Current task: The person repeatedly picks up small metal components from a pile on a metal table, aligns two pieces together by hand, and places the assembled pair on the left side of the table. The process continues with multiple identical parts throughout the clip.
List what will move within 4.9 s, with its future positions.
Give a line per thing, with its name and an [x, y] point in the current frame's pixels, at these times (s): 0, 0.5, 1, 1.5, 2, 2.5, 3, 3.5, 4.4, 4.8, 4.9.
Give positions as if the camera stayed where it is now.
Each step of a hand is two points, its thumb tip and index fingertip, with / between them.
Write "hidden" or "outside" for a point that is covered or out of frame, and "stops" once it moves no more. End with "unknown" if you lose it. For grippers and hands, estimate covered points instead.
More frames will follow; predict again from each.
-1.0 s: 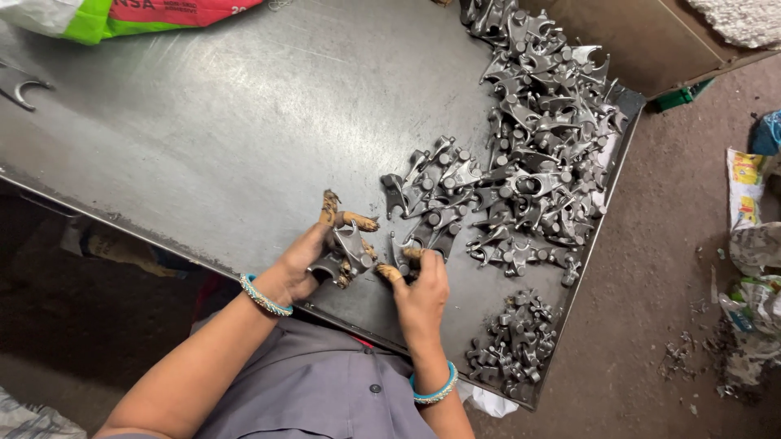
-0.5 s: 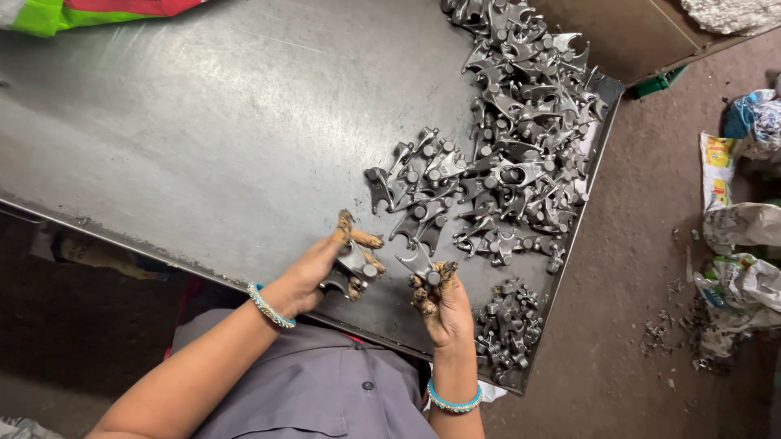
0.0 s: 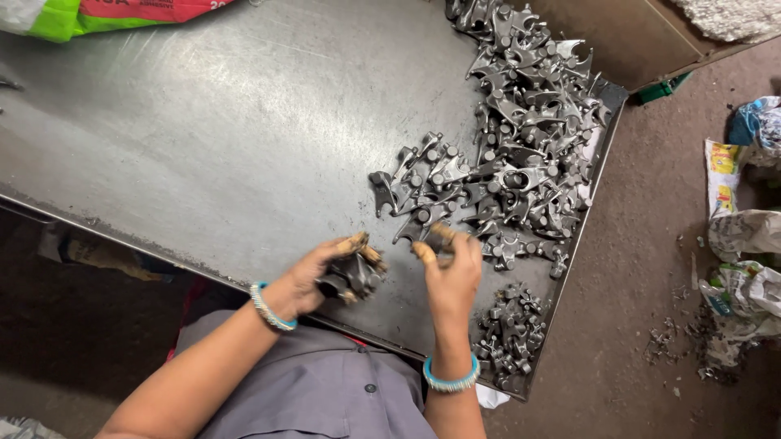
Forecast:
bunch of metal shift forks: [347, 280] [8, 91] outside stops
metal shift fork: [437, 240] [414, 269] [402, 269] [400, 266] hidden hidden hidden hidden hidden hidden hidden
metal shift fork: [415, 224] [415, 224] [415, 224] [415, 224] [402, 253] [420, 279] [413, 250] [322, 217] [374, 256] [374, 257] hidden
dark metal shift fork: [383, 191] [383, 191] [383, 191] [383, 191] [383, 191] [386, 219] [376, 224] [319, 237] hidden hidden hidden
metal shift fork: hidden [440, 213] [440, 213] [440, 213] [440, 213] [440, 213] [440, 213] [402, 219] [414, 229] [405, 228] [387, 240]
left hand: [361, 227]/[386, 245] outside [334, 211]/[334, 187] [390, 252]/[403, 237] [382, 211]/[383, 156] [388, 236]/[391, 195] [371, 220]/[387, 219] [314, 174]/[345, 187] [391, 221]/[401, 224] [388, 210]/[404, 221] [373, 196]/[402, 216]
right hand: [417, 251]/[438, 234] [408, 271]/[431, 262] [406, 282]/[421, 266] [417, 274]/[412, 258] [403, 254]/[418, 231] [403, 279]/[417, 260] [422, 257]/[414, 246] [404, 225]/[408, 210] [429, 231]/[435, 202] [428, 225]/[416, 218] [409, 227]/[407, 213]

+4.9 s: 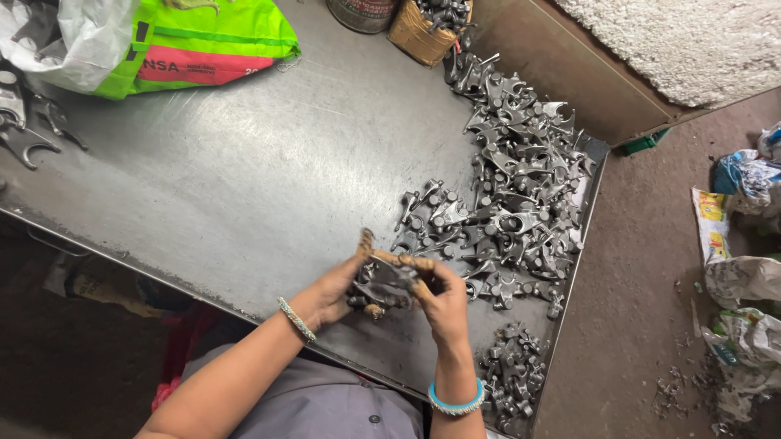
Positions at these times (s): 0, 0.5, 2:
metal shift fork: [390, 279] [201, 182] [131, 112]
metal shift fork: [410, 235] [411, 233] [376, 275]
left hand: [378, 239]/[405, 258] [154, 130]/[192, 140] [380, 236]/[398, 244]
right hand: [411, 268]/[409, 255] [400, 239]/[412, 220] [422, 275]/[432, 258]

